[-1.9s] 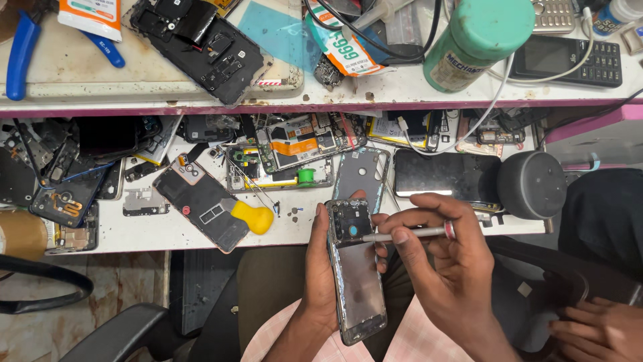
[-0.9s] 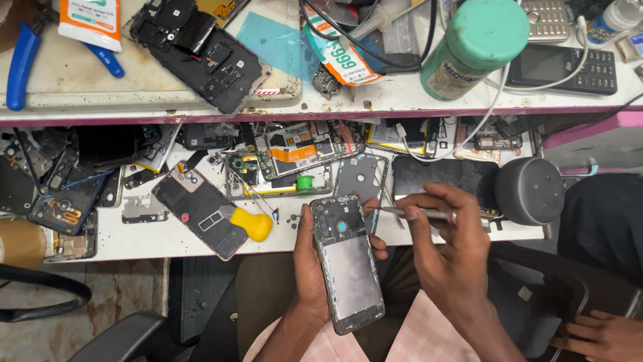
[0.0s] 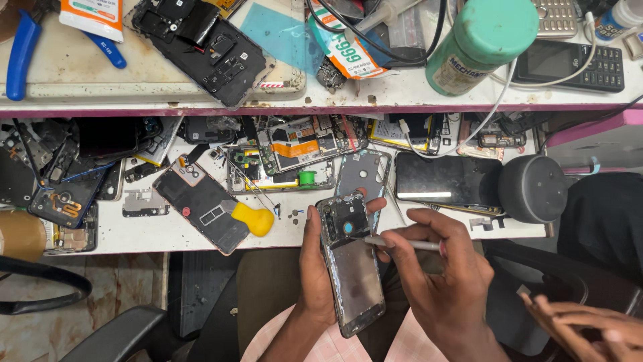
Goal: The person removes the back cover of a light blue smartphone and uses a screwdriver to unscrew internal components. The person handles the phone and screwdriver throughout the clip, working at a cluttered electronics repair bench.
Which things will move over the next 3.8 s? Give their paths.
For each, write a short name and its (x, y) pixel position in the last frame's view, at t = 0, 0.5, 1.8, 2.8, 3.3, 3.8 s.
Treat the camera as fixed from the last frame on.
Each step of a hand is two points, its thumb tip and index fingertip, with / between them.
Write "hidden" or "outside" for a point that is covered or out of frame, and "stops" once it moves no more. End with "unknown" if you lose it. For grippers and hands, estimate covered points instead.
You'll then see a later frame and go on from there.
silver precision screwdriver with red cap: (404, 243) (411, 244) (403, 238) (400, 227) (417, 222) (412, 206)
right hand: (392, 237)/(416, 214) (399, 235)/(425, 218) (388, 240)/(402, 216) (396, 232)/(413, 189) (412, 219)/(431, 188) (409, 207)/(429, 183)

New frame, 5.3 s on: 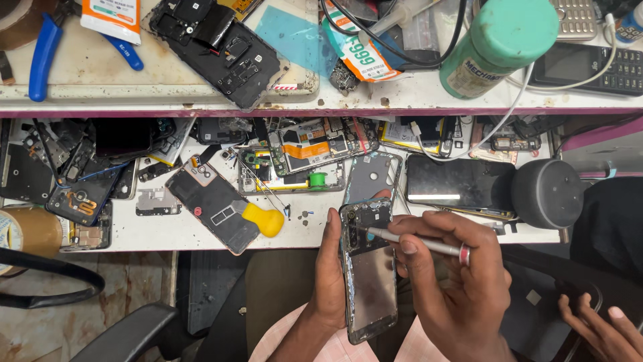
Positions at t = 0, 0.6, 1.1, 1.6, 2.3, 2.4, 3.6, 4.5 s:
light blue smartphone with back cover off: (369, 270) (377, 279) (377, 285) (379, 292) (374, 287) (374, 286) (376, 279) (386, 287)
silver precision screwdriver with red cap: (414, 241) (445, 249) (501, 245) (517, 260) (530, 287) (514, 286) (458, 291) (462, 279)
left hand: (328, 213)/(386, 199) (331, 216)/(402, 204) (329, 215)/(409, 204) (325, 217)/(411, 206) (319, 215)/(406, 207) (319, 213)/(404, 206) (321, 217)/(393, 197) (333, 226)/(393, 197)
right hand: (412, 241)/(434, 217) (439, 244)/(471, 227) (517, 230)/(540, 224) (539, 246)/(561, 239) (521, 284)/(502, 275) (502, 282)/(484, 280) (447, 281)/(441, 278) (458, 267)/(523, 252)

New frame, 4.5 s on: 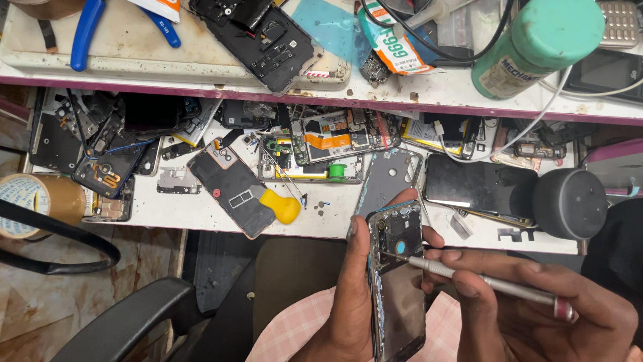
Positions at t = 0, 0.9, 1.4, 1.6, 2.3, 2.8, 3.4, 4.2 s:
light blue smartphone with back cover off: (397, 283) (378, 280) (385, 283) (386, 282) (387, 284) (384, 285) (386, 290) (391, 294)
silver precision screwdriver with red cap: (476, 280) (446, 263) (450, 246) (449, 248) (455, 254) (448, 259) (461, 252) (452, 277)
left hand: (349, 218)/(410, 195) (334, 218)/(384, 190) (343, 218)/(392, 192) (345, 217)/(393, 191) (347, 218)/(394, 194) (341, 220)/(391, 196) (351, 220)/(403, 202) (356, 219)/(407, 207)
right hand: (474, 267)/(542, 257) (431, 259)/(464, 257) (436, 240)/(480, 201) (454, 249)/(481, 204) (448, 243)/(484, 229) (436, 269)/(470, 245) (453, 260)/(479, 247) (436, 291)/(463, 286)

